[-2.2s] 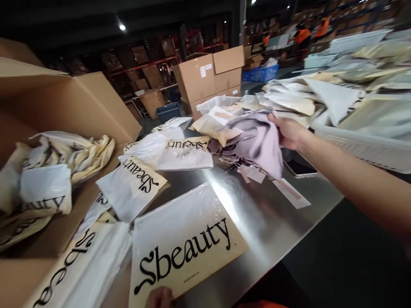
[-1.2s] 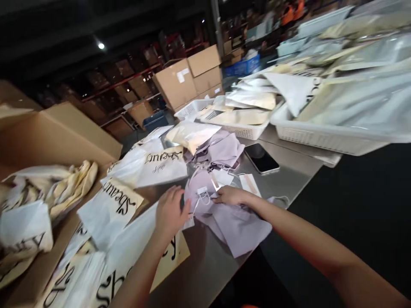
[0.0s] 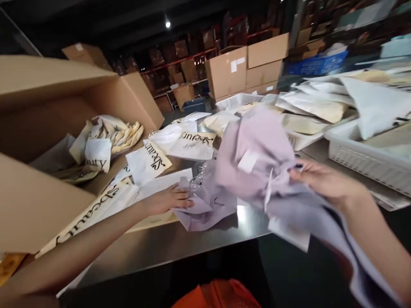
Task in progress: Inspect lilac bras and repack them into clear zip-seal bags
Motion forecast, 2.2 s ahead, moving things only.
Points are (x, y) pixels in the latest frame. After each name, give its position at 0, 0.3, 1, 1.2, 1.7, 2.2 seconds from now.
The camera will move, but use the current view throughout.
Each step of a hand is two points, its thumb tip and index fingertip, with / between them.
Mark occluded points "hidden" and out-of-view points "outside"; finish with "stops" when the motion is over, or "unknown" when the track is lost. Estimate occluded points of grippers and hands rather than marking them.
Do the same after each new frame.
lilac bra with tags: (205, 204) (192, 231) hidden hidden hidden hidden
lilac bra with tags: (223, 166) (217, 172) (197, 218) (193, 219) (196, 215) (198, 211)
left hand: (173, 202)/(195, 204) (158, 227)/(174, 231) (176, 246)/(178, 231) (173, 246)/(175, 228) (189, 241)/(180, 219) (192, 245)/(185, 220)

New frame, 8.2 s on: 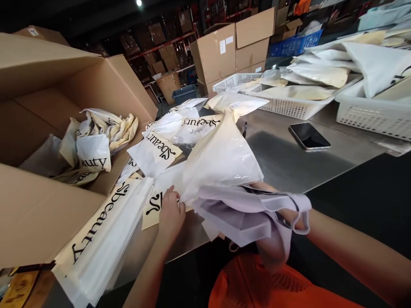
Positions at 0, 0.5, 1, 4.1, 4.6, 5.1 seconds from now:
lilac bra with tags: hidden hidden (242, 218) hidden hidden (210, 182)
clear and cream Sbeauty zip bag: (220, 158) (228, 160) (231, 165) (216, 160) (219, 162) (195, 169)
left hand: (180, 201)/(182, 199) (190, 203)/(183, 196) (204, 210)/(205, 193) (210, 191)/(206, 175) (218, 194)/(224, 182) (189, 199)/(179, 186)

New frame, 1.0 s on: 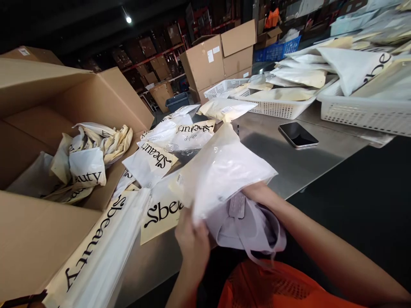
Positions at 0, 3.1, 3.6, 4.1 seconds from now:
lilac bra with tags: (241, 222) hidden hidden (206, 188)
clear and cream Sbeauty zip bag: (225, 169) (211, 166) (214, 167) (191, 176)
left hand: (201, 218)/(201, 200) (207, 197)/(202, 181) (215, 200)/(220, 187) (186, 208)/(176, 195)

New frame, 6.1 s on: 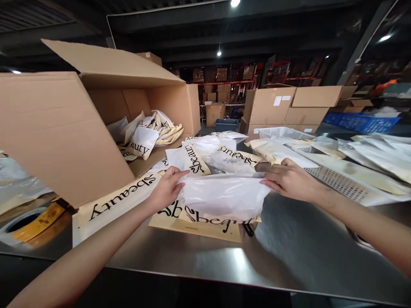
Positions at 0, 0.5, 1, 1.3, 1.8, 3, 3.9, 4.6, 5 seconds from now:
lilac bra with tags: (222, 197) (217, 194) (221, 197) (225, 196) (204, 203) (227, 206) hidden hidden hidden
clear and cream Sbeauty zip bag: (222, 200) (217, 198) (221, 196) (221, 194) (206, 204) (221, 206) (228, 220) (228, 228) (228, 226)
left hand: (181, 181)/(187, 172) (188, 184)/(180, 187) (179, 187)/(179, 190) (176, 188)/(178, 192) (168, 184)/(170, 188) (215, 183)/(217, 186) (217, 202)/(217, 205) (217, 212)/(225, 213) (217, 211)/(220, 216)
right hand: (262, 178)/(267, 180) (250, 182)/(250, 177) (180, 185)/(176, 189) (186, 184)/(188, 191) (225, 185)/(224, 189) (242, 185)/(242, 189) (232, 197)/(227, 201) (231, 204)/(222, 196) (227, 213)/(223, 211)

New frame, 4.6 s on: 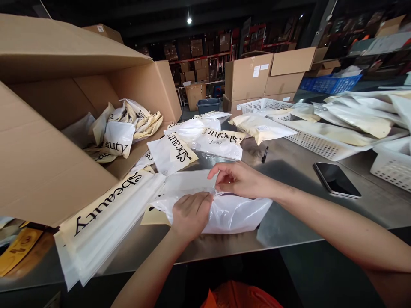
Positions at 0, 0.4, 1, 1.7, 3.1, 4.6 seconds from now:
clear and cream Sbeauty zip bag: (218, 212) (217, 212) (204, 198) (196, 203) (228, 192) (233, 199)
black marker pen: (265, 155) (265, 155) (265, 155) (265, 155) (271, 150) outside
left hand: (205, 199)/(214, 199) (205, 198)/(209, 202) (178, 182)/(175, 181) (189, 172)/(189, 165) (230, 190)/(233, 176) (231, 210)/(225, 207)
right hand: (218, 188)/(209, 182) (214, 200)/(211, 198) (261, 163)/(259, 157) (263, 209)/(253, 205) (269, 156)/(267, 155) outside

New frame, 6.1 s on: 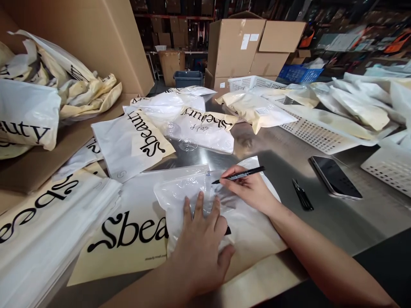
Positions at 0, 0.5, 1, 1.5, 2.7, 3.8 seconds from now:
black marker pen: (239, 175) (239, 175) (240, 174) (247, 167) (258, 160) (258, 161)
right hand: (222, 179)/(223, 181) (223, 179)/(226, 183) (227, 182)/(233, 186) (230, 174)/(234, 178) (243, 170)/(247, 173) (247, 171)/(250, 174)

